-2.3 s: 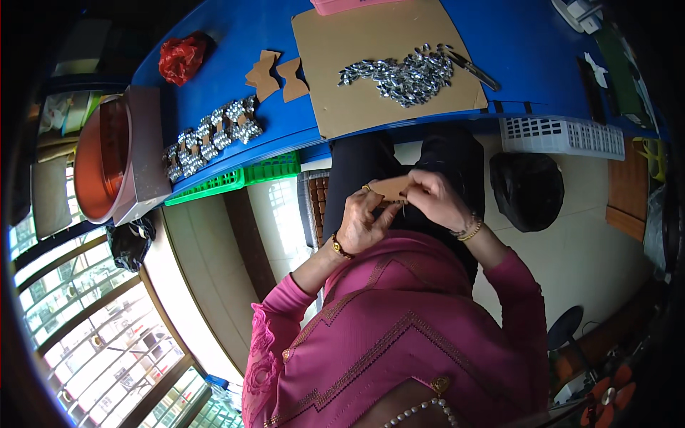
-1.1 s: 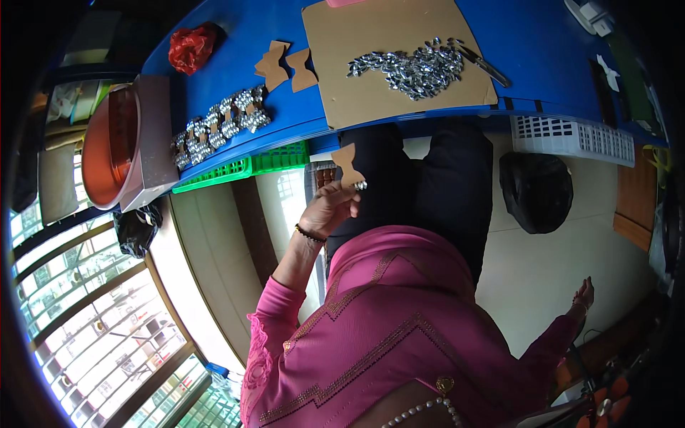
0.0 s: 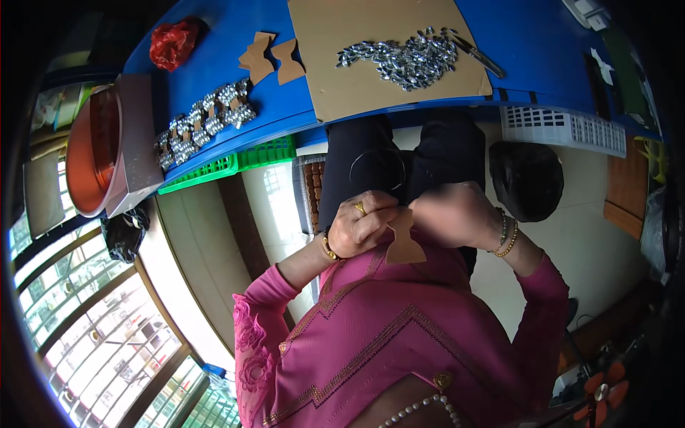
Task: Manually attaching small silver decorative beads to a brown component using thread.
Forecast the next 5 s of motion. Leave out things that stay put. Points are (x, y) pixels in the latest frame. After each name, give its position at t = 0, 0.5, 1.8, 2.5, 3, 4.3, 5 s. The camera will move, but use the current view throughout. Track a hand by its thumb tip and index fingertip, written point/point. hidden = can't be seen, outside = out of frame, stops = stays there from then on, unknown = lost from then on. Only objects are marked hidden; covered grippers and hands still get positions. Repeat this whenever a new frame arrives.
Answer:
brown bow-shaped piece with a row of silver beads: (404, 234) (404, 238) (408, 178) (404, 168) (266, 143) (384, 154) (400, 173)
needle with thin thread: (377, 171) (375, 175) (372, 177) hidden hidden (400, 209) (421, 215)
left hand: (388, 224)/(394, 211) (388, 224)/(398, 215) (406, 212)/(411, 205) (410, 195)/(407, 190) (297, 160)/(290, 158) (387, 176)/(383, 172) (394, 187)/(390, 179)
right hand: (422, 212)/(425, 210) (419, 217)/(429, 217) (423, 208)/(423, 204) (414, 208)/(408, 201) (546, 230)/(548, 221) (399, 173)/(405, 175) (416, 164)/(414, 163)

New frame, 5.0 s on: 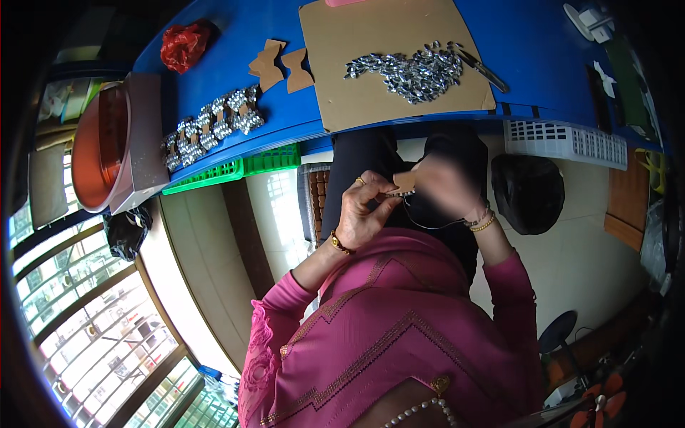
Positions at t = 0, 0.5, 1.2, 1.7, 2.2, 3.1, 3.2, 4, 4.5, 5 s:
brown bow-shaped piece with a row of silver beads: (404, 184) (395, 176) (402, 184) (422, 237) (421, 244) (431, 221) (431, 216) (419, 187) (388, 164) (360, 153)
needle with thin thread: (423, 226) (412, 239) hidden hidden (463, 135) (460, 143) (460, 143) (447, 145) (417, 209) (395, 196)
left hand: (397, 198)/(393, 190) (393, 204)/(393, 194) (385, 207)/(390, 196) (393, 223)/(398, 219) (394, 228)/(399, 224) (407, 236)/(415, 230) (406, 235)/(415, 230) (410, 218)/(412, 217) (384, 190)/(383, 188) (356, 177)/(355, 171)
right hand: (419, 176)/(418, 175) (487, 158)/(479, 153) (533, 197)/(530, 192) (425, 217)/(420, 214) (425, 226)/(422, 222) (434, 232)/(436, 230) (433, 232)/(436, 231) (434, 215)/(430, 202) (465, 210)/(463, 208) (520, 210)/(520, 206)

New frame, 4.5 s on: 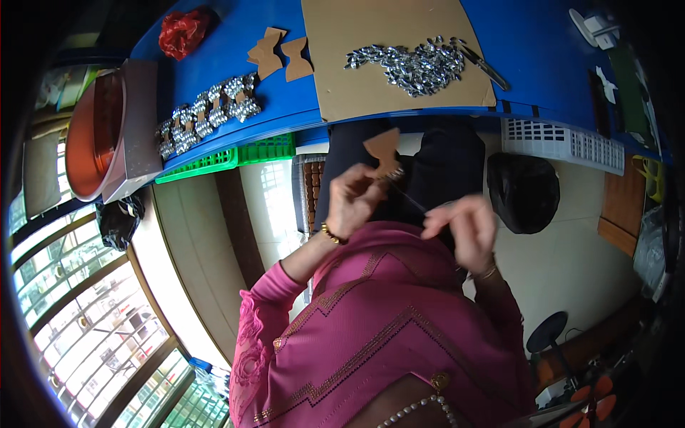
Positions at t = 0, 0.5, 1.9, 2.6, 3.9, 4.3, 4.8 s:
brown bow-shaped piece with a row of silver beads: (385, 156) (357, 144) (396, 189) (356, 151) (402, 203) (411, 194) (409, 196)
needle with thin thread: (413, 202) (389, 190) (399, 217) hidden (381, 165) stops
left hand: (380, 182)/(379, 180) (352, 168)/(352, 163) (393, 193)/(394, 186) (339, 177)/(342, 167) (392, 207)/(398, 198) (386, 207)/(393, 198) (386, 209)/(395, 201)
right hand: (462, 205)/(460, 203) (516, 208)/(516, 204) (409, 184)/(411, 181) (558, 233)/(557, 229) (417, 204)/(416, 200) (414, 209)/(413, 204) (414, 209)/(413, 207)

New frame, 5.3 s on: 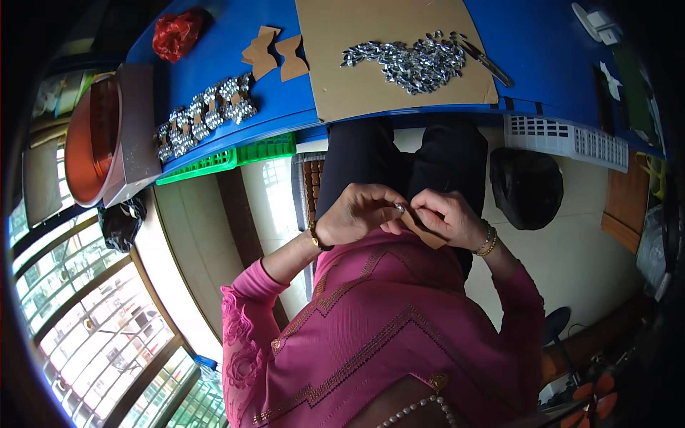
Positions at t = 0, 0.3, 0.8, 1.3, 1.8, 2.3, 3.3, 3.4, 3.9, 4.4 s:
brown bow-shaped piece with a row of silver beads: (421, 227) (422, 238) (420, 253) (403, 232) (371, 215) (365, 215) (402, 241) (402, 242) (394, 235) (396, 238)
needle with thin thread: hidden hidden hidden (374, 191) (331, 187) (330, 183) hidden hidden hidden (385, 181)
left hand: (397, 211)/(405, 208) (395, 212)/(405, 213) (400, 220)/(408, 220) (397, 234)/(405, 223) (359, 219)/(354, 215) (359, 218)/(355, 214) (381, 230)/(388, 230) (381, 230)/(387, 231) (382, 220)/(386, 221) (384, 215)/(389, 213)
right hand: (418, 211)/(418, 209) (421, 216)/(420, 213) (422, 223)/(423, 221) (424, 230)/(425, 232) (386, 230)/(386, 231) (379, 228)/(375, 226) (406, 222)/(403, 223) (407, 221)/(404, 222) (407, 220)/(404, 218) (404, 221)/(402, 215)

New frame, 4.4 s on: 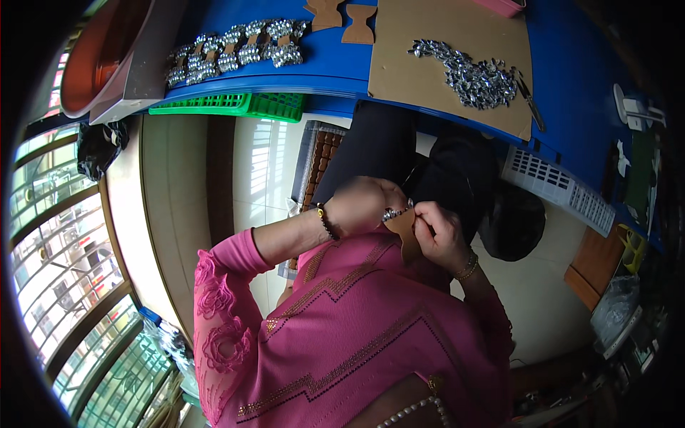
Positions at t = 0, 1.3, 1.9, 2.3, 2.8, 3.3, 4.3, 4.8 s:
brown bow-shaped piece with a row of silver beads: (406, 232) (395, 194) (324, 141) (279, 137) (407, 209) (412, 215) stops
needle with thin thread: (411, 174) hidden (352, 157) (364, 154) (404, 146) (407, 148) stops
left hand: (401, 207)/(405, 207) (402, 188)/(403, 181) (332, 141)/(331, 132) (312, 134)/(308, 131) (396, 178)/(400, 181) (404, 187)/(410, 189) stops
right hand: (417, 218)/(418, 212) (403, 227)/(406, 224) (520, 267)/(518, 266) (548, 260)/(548, 254) (429, 200)/(428, 195) stops

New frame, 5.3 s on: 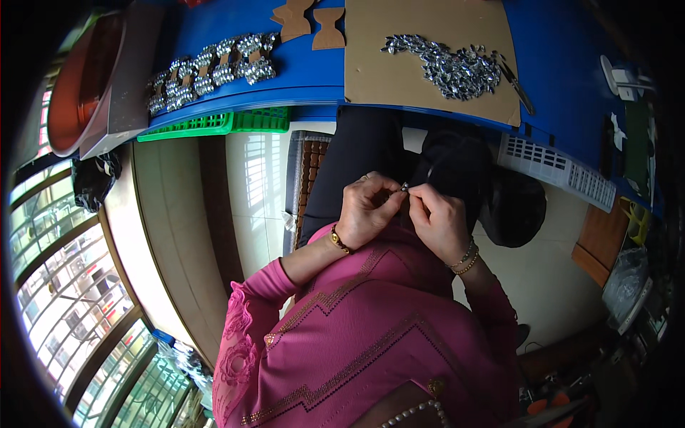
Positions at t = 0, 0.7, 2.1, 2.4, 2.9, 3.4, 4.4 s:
brown bow-shaped piece with a row of silver beads: (405, 201) (413, 198) (392, 190) (397, 199) (402, 206) (404, 210) (402, 213)
left hand: (399, 194)/(397, 191) (404, 201)/(412, 192) (400, 176)/(403, 176) (409, 193)/(411, 189) (413, 196)/(417, 193) (413, 199)/(419, 198) (410, 199)/(416, 202)
right hand: (414, 195)/(414, 191) (430, 191)/(431, 184) (512, 217)/(512, 214) (428, 197)/(430, 197) (429, 205)/(428, 201) stops

